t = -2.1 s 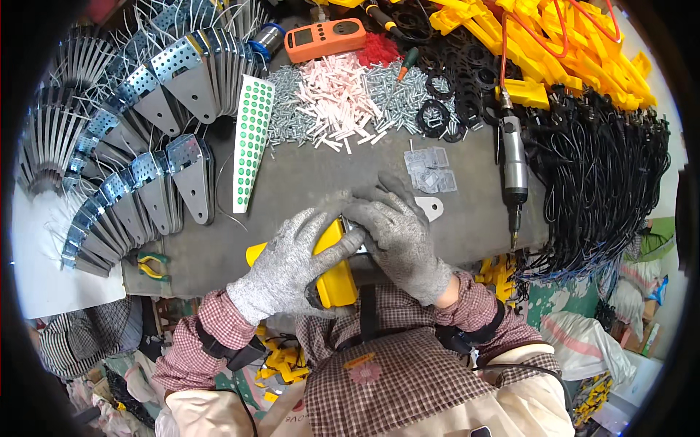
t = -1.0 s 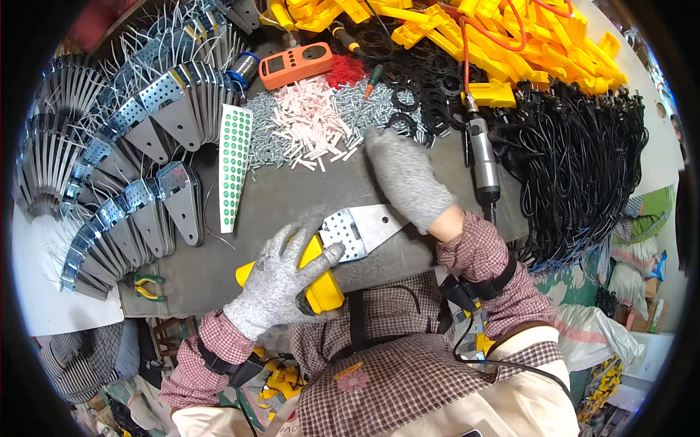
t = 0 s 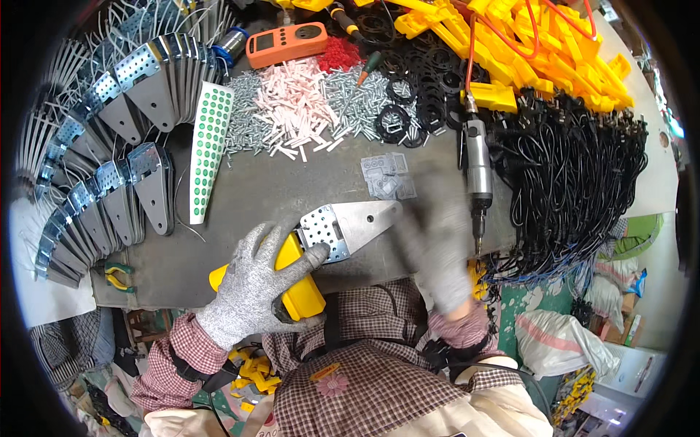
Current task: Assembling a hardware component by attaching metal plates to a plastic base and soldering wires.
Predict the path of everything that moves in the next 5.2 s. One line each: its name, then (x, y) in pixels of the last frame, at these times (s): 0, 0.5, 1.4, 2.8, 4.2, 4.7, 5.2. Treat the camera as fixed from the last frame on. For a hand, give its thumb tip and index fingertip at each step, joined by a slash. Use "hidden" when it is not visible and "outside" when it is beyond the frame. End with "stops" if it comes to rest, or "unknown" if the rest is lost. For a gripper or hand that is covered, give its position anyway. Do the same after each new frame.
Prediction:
yellow T-shaped plastic housing: (297, 279) (298, 278) (303, 279) (242, 266) (339, 222) stops
gray metal plate with perforated bracket: (348, 226) (348, 232) (347, 229) (363, 221) (279, 231) stops
silver pneumatic screwdriver: (478, 166) (427, 185) (414, 195) (446, 161) (463, 123) stops
black power cord: hidden hidden hidden hidden (615, 161) (432, 171) (401, 175)
left hand: (314, 318)/(326, 251) (316, 318)/(329, 248) (320, 317)/(333, 251) (359, 278)/(324, 226) (310, 158)/(305, 143) (287, 197)/(294, 187) (275, 220)/(280, 212)
right hand: (402, 214)/(413, 179) (460, 159)/(446, 139) (447, 168)/(436, 152) (480, 126)/(444, 115) (614, 142)/(614, 128) (468, 92)/(490, 59) (426, 70)/(421, 60)

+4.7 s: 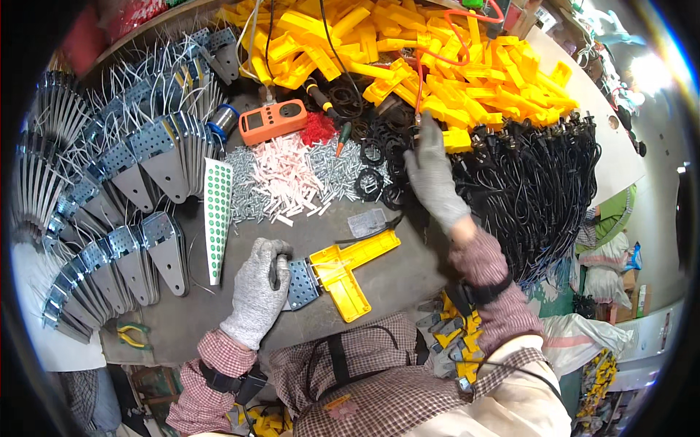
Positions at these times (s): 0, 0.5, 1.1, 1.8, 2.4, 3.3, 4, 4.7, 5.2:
black power cord: (394, 219) (369, 227) (383, 205) (385, 200) (389, 203) (394, 206) (392, 208) (392, 203) (396, 175)
small white insulating sleeve: hidden hidden hidden (292, 235) (290, 235) (308, 235) (311, 251) hidden hidden
small white insulating sleeve: hidden hidden hidden hidden hidden (289, 216) (288, 233) hidden hidden
left hand: (279, 261)/(284, 253) (271, 282)/(275, 275) (304, 233)/(310, 225) (289, 240)/(293, 229) (299, 239)/(297, 228) (277, 220)/(279, 210) (289, 240)/(288, 227) (300, 230)/(300, 237) (224, 335)/(218, 341)
right hand: (411, 145)/(424, 113) (374, 133)/(369, 126) (316, 234)/(308, 223) (320, 242)/(318, 228) (323, 237)/(320, 230) (320, 227)/(320, 227) (318, 240)/(320, 233) (313, 240)/(302, 224) (353, 197)/(344, 210)

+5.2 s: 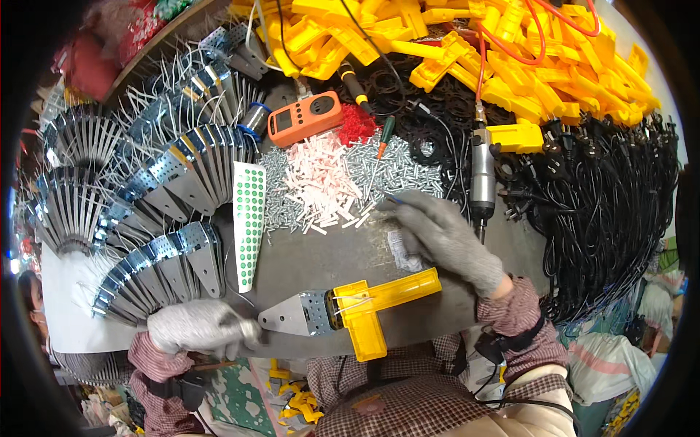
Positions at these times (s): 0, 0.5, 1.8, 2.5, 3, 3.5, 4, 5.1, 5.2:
black power cord: (454, 186) (457, 200) (441, 220) (441, 234) (428, 239) (420, 238) (413, 241) stops
left hand: (252, 341)/(248, 343) (351, 143)/(360, 128) (330, 257)/(330, 257) (352, 291)/(344, 279) (344, 285)/(344, 276) (340, 284)/(339, 274) (339, 289)/(332, 275) (351, 298)/(346, 270) (351, 296)/(348, 268)
right hand: (400, 211)/(390, 224) (384, 205)/(366, 228) (387, 266)/(379, 259) (370, 266)/(371, 270) (361, 262)/(362, 252) (361, 276)/(356, 266) (355, 282)/(355, 272) (360, 293)/(354, 275) (361, 294)/(355, 275)

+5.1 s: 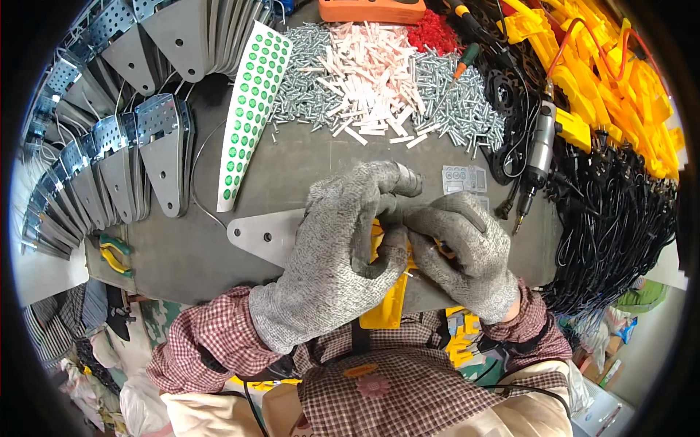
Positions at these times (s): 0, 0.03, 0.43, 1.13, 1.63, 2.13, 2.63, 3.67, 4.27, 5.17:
yellow T-shaped plastic housing: (392, 293) (392, 293) (392, 293) (392, 293) (392, 293) (407, 253) (386, 272) stops
left hand: (398, 242)/(414, 201) (397, 239)/(417, 200) (392, 223)/(406, 193) (373, 224)/(400, 183) (354, 257)/(377, 242) (371, 270)/(388, 250) (386, 252)/(384, 220) (381, 258)/(387, 224) (388, 247)/(395, 206) (374, 234)/(398, 199)
right hand: (411, 237)/(412, 210) (412, 239)/(412, 211) (422, 240)/(413, 215) (407, 236)/(403, 200) (400, 220)/(403, 204) (464, 255)/(453, 224) (431, 225)/(417, 212) (417, 250)/(405, 208) (402, 249)/(392, 211) (399, 245)/(394, 212)

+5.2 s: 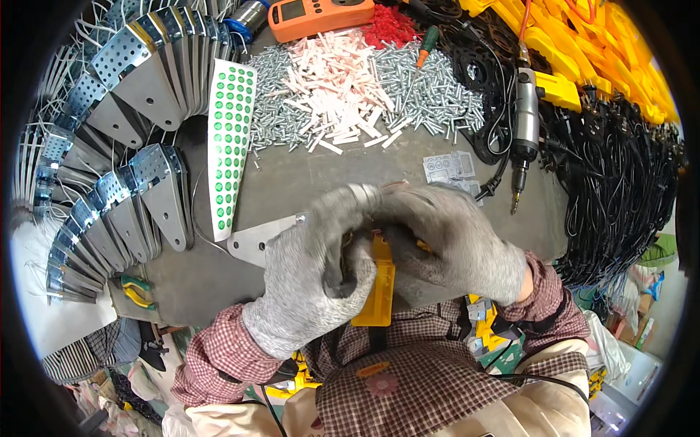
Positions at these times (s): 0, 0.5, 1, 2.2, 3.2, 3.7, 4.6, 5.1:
black power cord: (494, 175) (497, 174) (504, 178) (472, 210) stops
black and yellow soldering iron: outside outside outside (453, 85) (448, 85) (466, 116) (447, 121) (465, 109)
thin solder wire: (194, 213) (194, 213) (194, 213) (284, 148) (285, 150) (296, 141) (303, 134) (202, 201)
small white insulating sleeve: hidden (414, 185) hidden (424, 211) (424, 211) (424, 211) hidden hidden
left hand: (361, 238)/(376, 201) (364, 233)/(377, 204) (277, 263)/(295, 226) (335, 203)/(359, 170) (339, 207)/(360, 175) (357, 256)/(381, 227) (366, 265)/(394, 220) (268, 280)/(277, 260)
right hand: (389, 245)/(378, 213) (397, 248)/(379, 224) (393, 226)/(396, 215) (455, 38)/(437, 58) (459, 34)/(438, 51) (468, 51)/(443, 72) (445, 56)/(429, 73) (480, 42)/(460, 56)

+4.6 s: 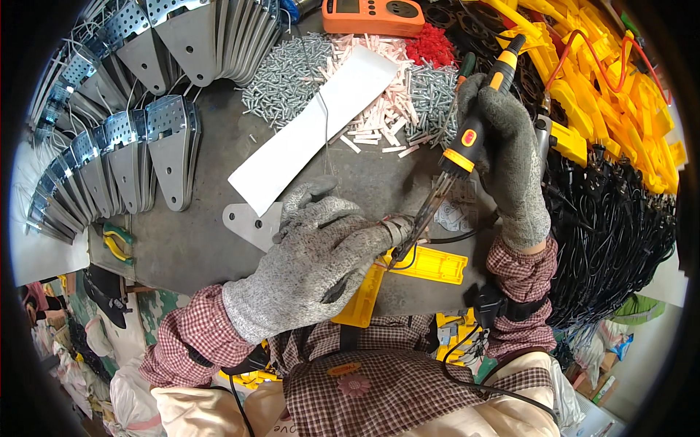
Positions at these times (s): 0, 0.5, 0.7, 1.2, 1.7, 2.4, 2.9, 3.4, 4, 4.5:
yellow T-shaped plastic housing: (374, 275) (374, 275) (374, 275) (374, 275) (374, 275) (391, 251) (402, 253) (378, 243) (368, 225) (368, 220)
black power cord: (462, 236) (462, 236) (462, 236) (488, 215) (516, 190) (507, 209) (510, 213) (508, 201) (503, 174) (503, 174)
black and yellow soldering iron: (465, 147) (484, 140) (571, 116) (450, 19) (449, 12) stops
green and orange hand screwdriver: (466, 68) (466, 68) (466, 68) (466, 68) (466, 68) (466, 68) (466, 68) (479, 110) (495, 207) (448, 212)
thin solder wire: (326, 126) (208, 166) stops
small white insulating sleeve: hidden hidden hidden hidden hidden (397, 198) (398, 196) (378, 188) stops
small white insulating sleeve: hidden hidden hidden hidden hidden hidden (374, 264) (358, 256) hidden hidden
left hand: (358, 265)/(397, 226) (261, 259)/(276, 241) (373, 289)/(381, 262) (444, 262)/(461, 222) (395, 243)/(409, 225) (355, 286)/(366, 259) (358, 256)/(370, 247) (336, 272)/(347, 252) (377, 285)/(371, 241) (380, 281)/(367, 243)
right hand: (479, 89)/(459, 100) (513, 84)/(491, 92) (591, 104)/(575, 101) (451, 18)/outside (426, 244)/(421, 219) (408, 193)/(415, 188) (411, 193)/(419, 191) (455, 82)/(457, 71) (427, 221)/(439, 193) (392, 235)/(401, 195)

